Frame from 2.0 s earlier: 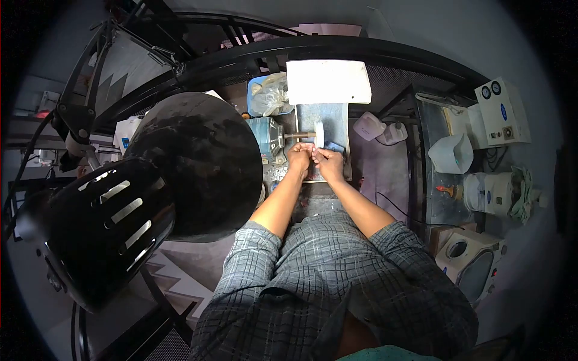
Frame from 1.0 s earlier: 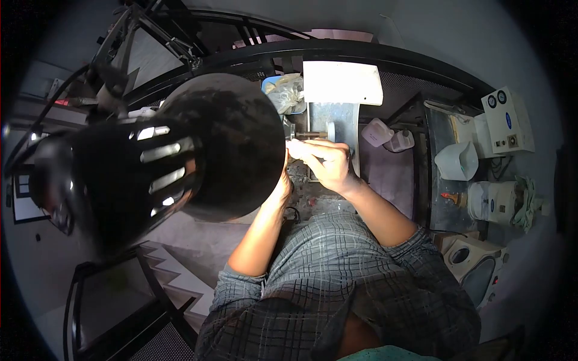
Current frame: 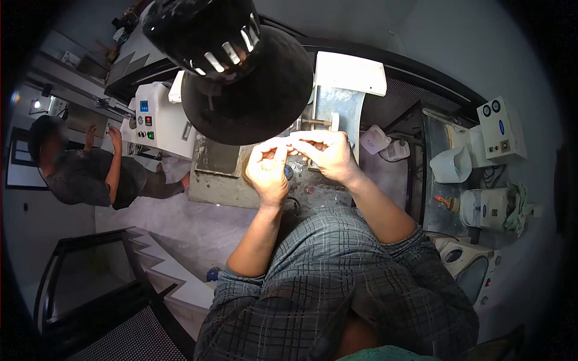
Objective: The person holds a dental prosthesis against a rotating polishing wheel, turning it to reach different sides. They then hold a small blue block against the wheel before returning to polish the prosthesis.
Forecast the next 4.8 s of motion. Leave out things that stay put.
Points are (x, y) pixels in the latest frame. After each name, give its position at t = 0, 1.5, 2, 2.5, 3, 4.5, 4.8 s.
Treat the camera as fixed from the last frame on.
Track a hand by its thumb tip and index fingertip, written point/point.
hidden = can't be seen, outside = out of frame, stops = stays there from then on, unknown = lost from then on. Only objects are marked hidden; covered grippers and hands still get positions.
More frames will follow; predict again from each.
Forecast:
small pink dental prosthesis: (290, 146) (291, 165) (337, 146) (369, 183) (362, 177) hidden hidden
left hand: (284, 145)/(281, 141) (285, 159)/(283, 152) (280, 159)/(281, 152) (302, 189)/(303, 178) (310, 187)/(311, 184) (327, 145)/(326, 136) (331, 147)/(331, 139)
right hand: (300, 143)/(295, 137) (298, 168)/(297, 159) (341, 150)/(338, 145) (366, 181)/(368, 175) (360, 177)/(363, 171) (326, 139)/(340, 138) (335, 142)/(350, 138)

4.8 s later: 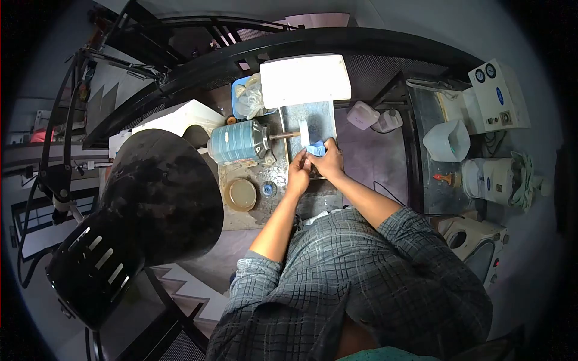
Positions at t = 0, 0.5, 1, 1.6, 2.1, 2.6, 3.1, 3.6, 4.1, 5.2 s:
small pink dental prosthesis: hidden hidden hidden hidden hidden (325, 171) (318, 180) (312, 189) (312, 179) (306, 151)
small blue polishing compound block: (316, 149) (316, 148) (307, 149) (316, 135) (321, 139) stops
left hand: (308, 157)/(306, 146) (309, 155)/(307, 147) (299, 157)/(299, 147) (298, 182)/(296, 177) (300, 199)/(299, 188) (298, 192)/(297, 193) (305, 190)/(304, 184) (308, 186)/(312, 188) (311, 177)/(310, 169) (305, 146)/(308, 147)
right hand: (309, 152)/(325, 144) (309, 151)/(325, 145) (300, 152)/(315, 146) (319, 143)/(324, 129) (343, 163)/(342, 153) (329, 176)/(328, 171) (328, 197)/(327, 190) (320, 191)/(315, 184) (319, 177)/(313, 173) (307, 150)/(308, 154)

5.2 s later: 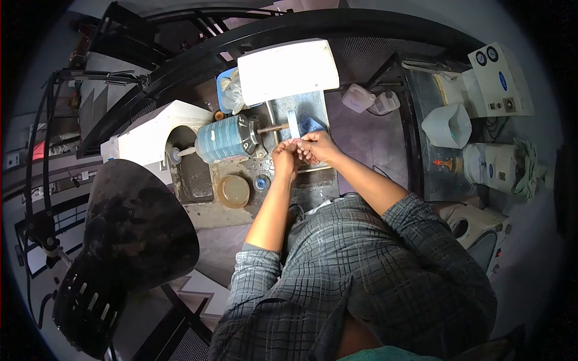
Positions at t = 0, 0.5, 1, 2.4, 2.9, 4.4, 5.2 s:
right hand: (298, 142)/(299, 146) (299, 145)/(302, 147) (305, 145)/(302, 139) stops

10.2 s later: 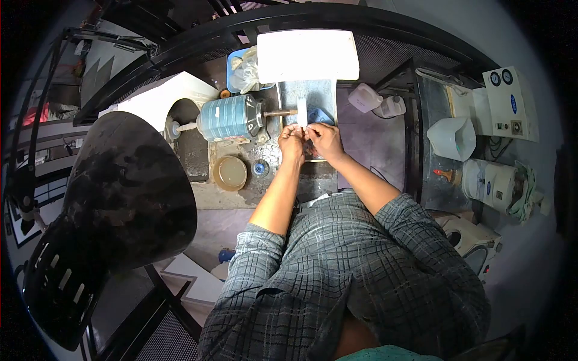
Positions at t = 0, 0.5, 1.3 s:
small pink dental prosthesis: (304, 130) (305, 130) (292, 150)
left hand: (298, 123)/(300, 123) (299, 124)/(300, 123) (284, 149)/(281, 143)
right hand: (309, 126)/(311, 126) (309, 127)/(309, 127) (305, 155)/(304, 148)

